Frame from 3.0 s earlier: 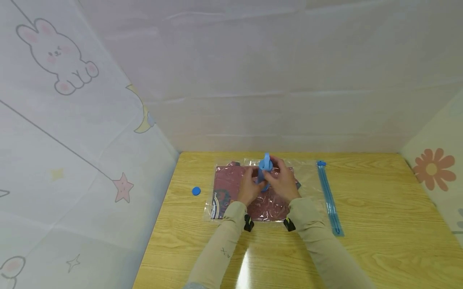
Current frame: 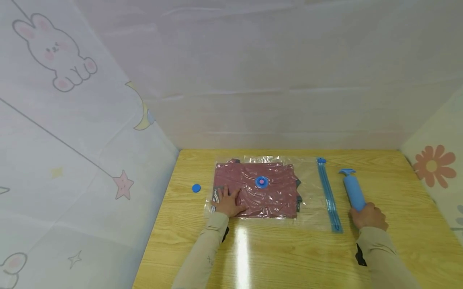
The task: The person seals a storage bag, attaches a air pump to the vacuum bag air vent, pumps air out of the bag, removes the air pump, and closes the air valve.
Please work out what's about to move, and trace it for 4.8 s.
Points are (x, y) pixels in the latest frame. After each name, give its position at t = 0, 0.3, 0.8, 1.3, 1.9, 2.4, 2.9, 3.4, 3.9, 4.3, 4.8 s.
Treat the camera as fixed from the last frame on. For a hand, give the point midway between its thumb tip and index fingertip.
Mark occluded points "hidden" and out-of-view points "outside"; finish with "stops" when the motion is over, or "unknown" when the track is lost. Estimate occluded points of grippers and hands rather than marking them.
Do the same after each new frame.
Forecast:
right hand: (368, 210) (369, 209) (369, 203) (336, 198) (311, 209) stops

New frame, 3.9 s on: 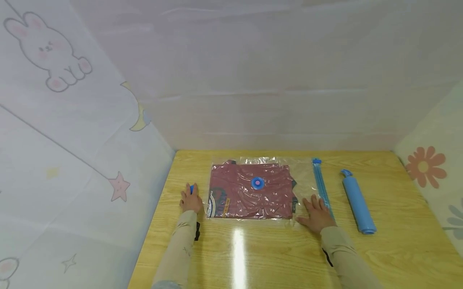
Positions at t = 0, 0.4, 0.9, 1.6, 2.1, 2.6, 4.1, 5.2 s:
small round blue valve cap: (192, 189) (191, 191) (193, 192) (219, 181) (247, 183) (255, 183) (259, 183) (259, 183)
left hand: (201, 190) (200, 193) (199, 194) (224, 181) (252, 183) (259, 183) (263, 182) (263, 182)

